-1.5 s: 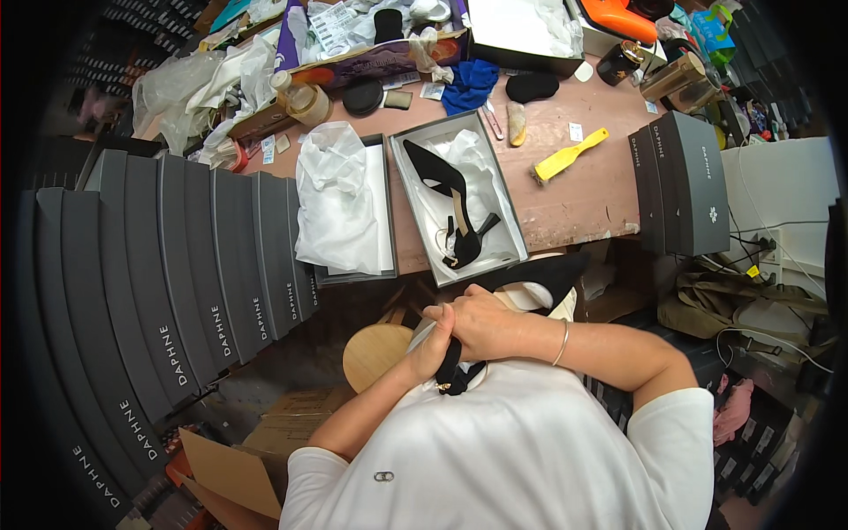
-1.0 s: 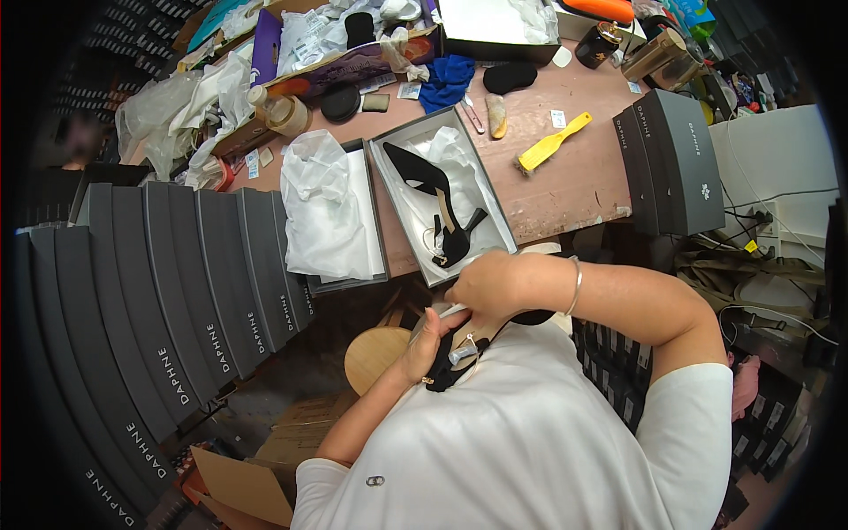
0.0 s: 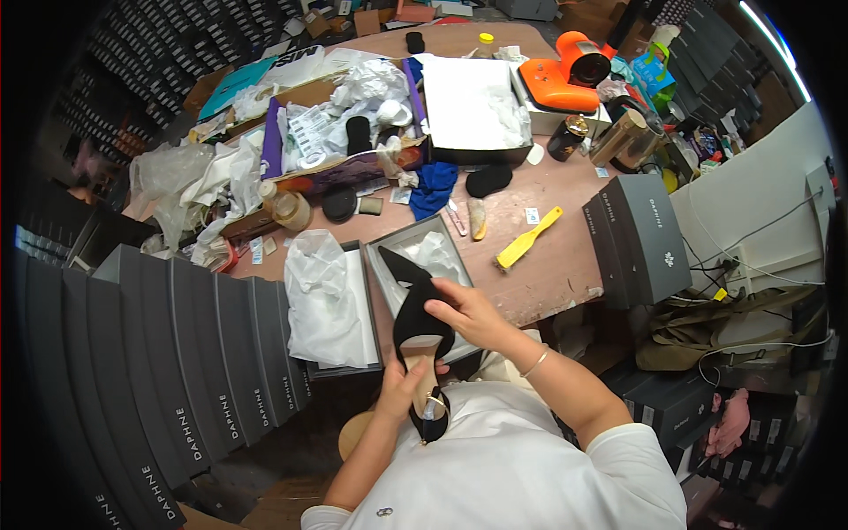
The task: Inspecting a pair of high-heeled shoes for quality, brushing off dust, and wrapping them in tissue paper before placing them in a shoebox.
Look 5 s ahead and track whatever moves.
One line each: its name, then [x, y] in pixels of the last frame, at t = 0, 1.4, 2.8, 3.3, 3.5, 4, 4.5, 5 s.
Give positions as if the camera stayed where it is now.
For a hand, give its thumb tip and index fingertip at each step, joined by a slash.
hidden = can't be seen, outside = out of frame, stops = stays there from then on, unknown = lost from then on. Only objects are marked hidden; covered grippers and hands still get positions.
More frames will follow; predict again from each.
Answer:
black high-heeled shoe: [423, 352] [391, 345] [457, 281] [467, 293] [416, 355] [415, 354] [415, 370] hidden
white tissue shoe bag: [323, 299] [323, 299] [324, 304] [341, 256] [334, 279] [345, 307] [367, 307] [396, 342]
yellow brush: [527, 238] [443, 256] [546, 245] stops
left hand: [419, 356]/[422, 342] [384, 338]/[406, 345] [316, 265]/[308, 263] [353, 288]/[338, 302] [335, 320]/[325, 325] [341, 356]/[342, 326] [393, 381]/[395, 366] [462, 436]/[472, 423]
right hand: [433, 301]/[432, 277] [496, 239]/[489, 212] [497, 323]/[463, 306] [532, 338]/[473, 343] [480, 389]/[425, 366] [473, 363]/[425, 366] [397, 351]/[387, 340] [390, 345]/[380, 325]

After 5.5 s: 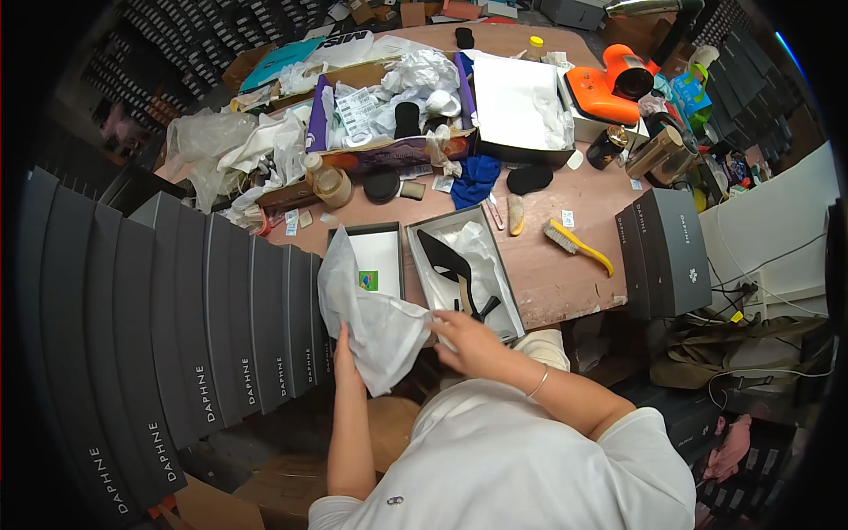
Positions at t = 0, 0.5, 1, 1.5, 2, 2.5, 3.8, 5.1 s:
black high-heeled shoe: [457, 274] [456, 293] [492, 272] [606, 261] [553, 304] [475, 342] [535, 320] hidden
white tissue shoe bag: [372, 322] [377, 320] [377, 320] [377, 320] [377, 320] [377, 320] [377, 320] [358, 310]
white tissue shoe bag: [474, 254] [474, 254] [474, 254] [523, 191] [414, 187] [406, 237] [545, 238] [588, 239]
left hand: [346, 326]/[357, 318] [432, 303]/[456, 301] [469, 312]/[469, 293] [441, 188]/[448, 193] [374, 219]/[375, 208] [373, 282]/[379, 250] [507, 326]/[521, 316] [356, 348]/[368, 347]
right hand: [440, 345]/[428, 319] [471, 317]/[453, 305] [501, 364]/[498, 298] [614, 326]/[567, 298] [604, 355]/[529, 330] [511, 357]/[470, 326] [517, 313]/[513, 287] [407, 317]/[390, 303]

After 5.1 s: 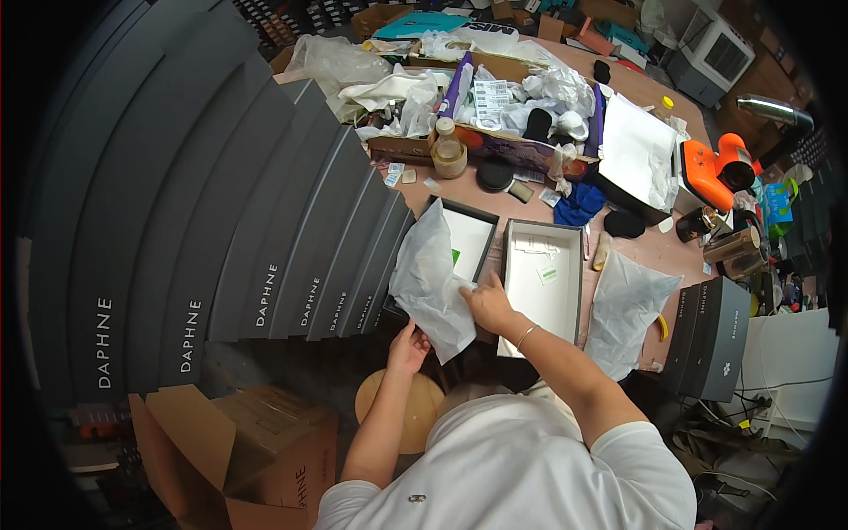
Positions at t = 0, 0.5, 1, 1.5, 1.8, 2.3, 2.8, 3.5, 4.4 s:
white tissue shoe bag: [432, 282] [424, 306] [439, 299] [604, 326] [621, 345] [511, 309] [509, 319] [511, 285] hidden
white tissue shoe bag: [625, 307] [625, 307] [625, 307] [625, 307] [625, 307] [625, 307] [625, 307] [659, 302] [557, 278]
white tissue divider sheet: [541, 294] [541, 294] [541, 294] [541, 294] [533, 312] [573, 275] [541, 293] [547, 278] hidden
left hand: [409, 318]/[419, 321] [421, 298]/[437, 279] [418, 311]/[439, 301] [516, 357]/[524, 331] [508, 321]/[511, 314] [543, 282]/[563, 274] [525, 292]/[524, 287] [599, 295]/[607, 313] [523, 283]/[504, 254]
right hand: [473, 306]/[462, 287] [432, 288]/[439, 245] [466, 345]/[453, 336] [600, 339]/[586, 323] [623, 369]/[615, 344] [514, 336]/[525, 325] [527, 348]/[540, 321] [664, 312]/[665, 294] [552, 321]/[567, 297]

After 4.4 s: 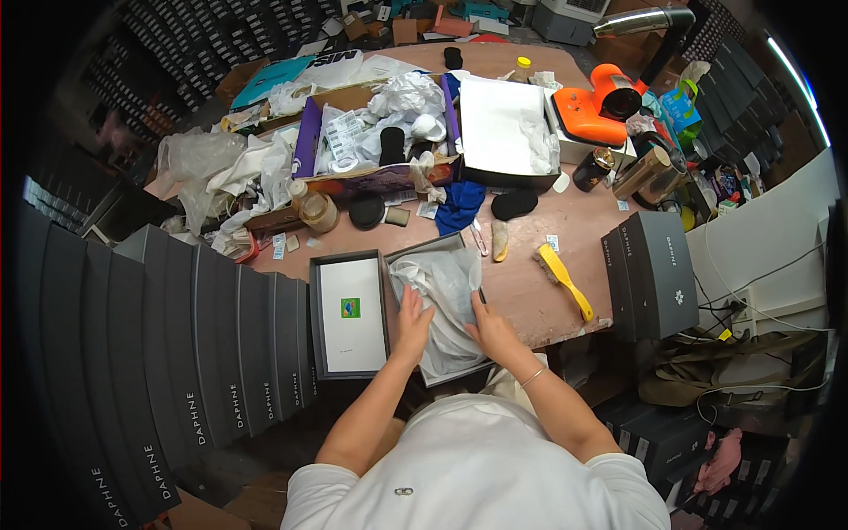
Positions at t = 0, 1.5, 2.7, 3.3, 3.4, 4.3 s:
gray shoebox base: [437, 307] [658, 285] hidden hidden hidden hidden
gray Daphne shoebox lid: [350, 314] [697, 270] hidden hidden hidden hidden
gray shoebox base: hidden hidden [139, 363] [205, 399] [214, 397] [414, 329]
gray Daphne shoebox lid: hidden hidden [67, 331] [144, 223] [219, 275] [427, 292]
left hand: [427, 306]/[401, 284] [567, 371]/[577, 328] [451, 382]/[446, 361] [219, 443]/[214, 358] [205, 456]/[214, 375] [356, 338]/[352, 317]
right hand: [471, 330]/[478, 300] [719, 278]/[714, 267] [345, 167]/[322, 119] [261, 427]/[202, 520] [402, 434]/[364, 500] [466, 318]/[464, 315]

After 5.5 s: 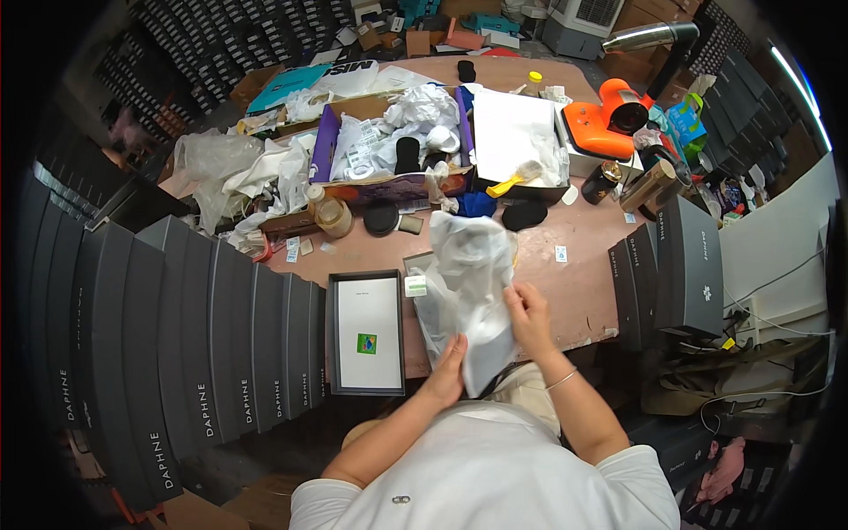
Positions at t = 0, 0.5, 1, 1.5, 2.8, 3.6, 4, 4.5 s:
white tissue shoe bag: [473, 291] [400, 303] [427, 363] [364, 322] stops
black high-heeled shoe: hidden hidden [466, 311] [450, 307] [437, 359] [436, 375] [434, 382] [430, 378]
crumpled white paper stuffing: hidden hidden hidden [434, 287] [471, 298] stops
white toe insert: hidden hidden hidden hidden [421, 334] [464, 280] stops
left hand: [463, 334]/[469, 321] [380, 346]/[425, 335] [378, 351]/[390, 350] [369, 329]/[389, 315] [399, 340]/[432, 333] [389, 317]/[418, 318] [397, 321]/[403, 311] [402, 324]/[408, 312]
right hand: [501, 297]/[504, 290] [445, 361]/[443, 351] [469, 328]/[467, 288] [476, 334]/[496, 305] [431, 345]/[433, 339] [387, 360]/[409, 356] [387, 367]/[413, 370] [404, 402]/[421, 382]

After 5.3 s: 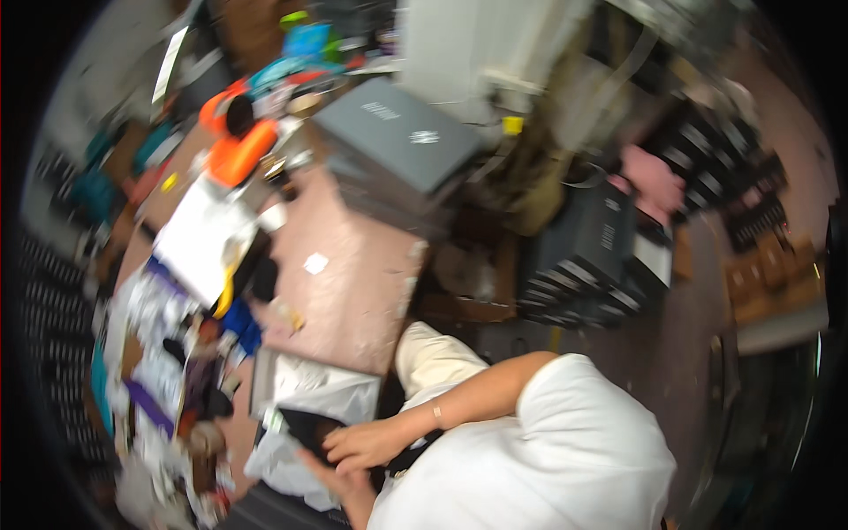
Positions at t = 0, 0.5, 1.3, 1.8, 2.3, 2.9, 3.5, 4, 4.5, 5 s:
yellow brush: [227, 285] [227, 285] [227, 285] [227, 285] [227, 285] [227, 285] [227, 285] [227, 285] [235, 315] [240, 368]
black high-heeled shoe: [325, 437] [324, 454] [327, 444] [335, 441] [335, 439] [338, 452] [340, 438] [315, 429] [309, 427] [306, 459]
crumpled white paper stuffing: [314, 370] [314, 370] [314, 370] [314, 370] [314, 370] [299, 367] [316, 431] [301, 417] [299, 410] [289, 443]
white toe insert: [280, 381] [285, 372] [305, 447] [302, 447] [309, 442] [311, 451] hidden hidden hidden hidden
left hand: [301, 453]/[318, 429] [310, 466]/[325, 439] [306, 468]/[318, 436] [317, 464]/[327, 434] [315, 463]/[327, 430] [325, 465]/[334, 441] [327, 446]/[342, 425] [313, 433]/[316, 418] [317, 423]/[315, 422] [315, 459]/[321, 456]
right hand: [341, 473]/[341, 462] [301, 379]/[301, 374] [339, 457]/[323, 455] [338, 457]/[333, 455] [339, 441]/[333, 440] [311, 380]/[300, 376] [324, 434]/[296, 421] [229, 304]/[245, 278] [278, 328]/[252, 314] [296, 365]/[268, 370]

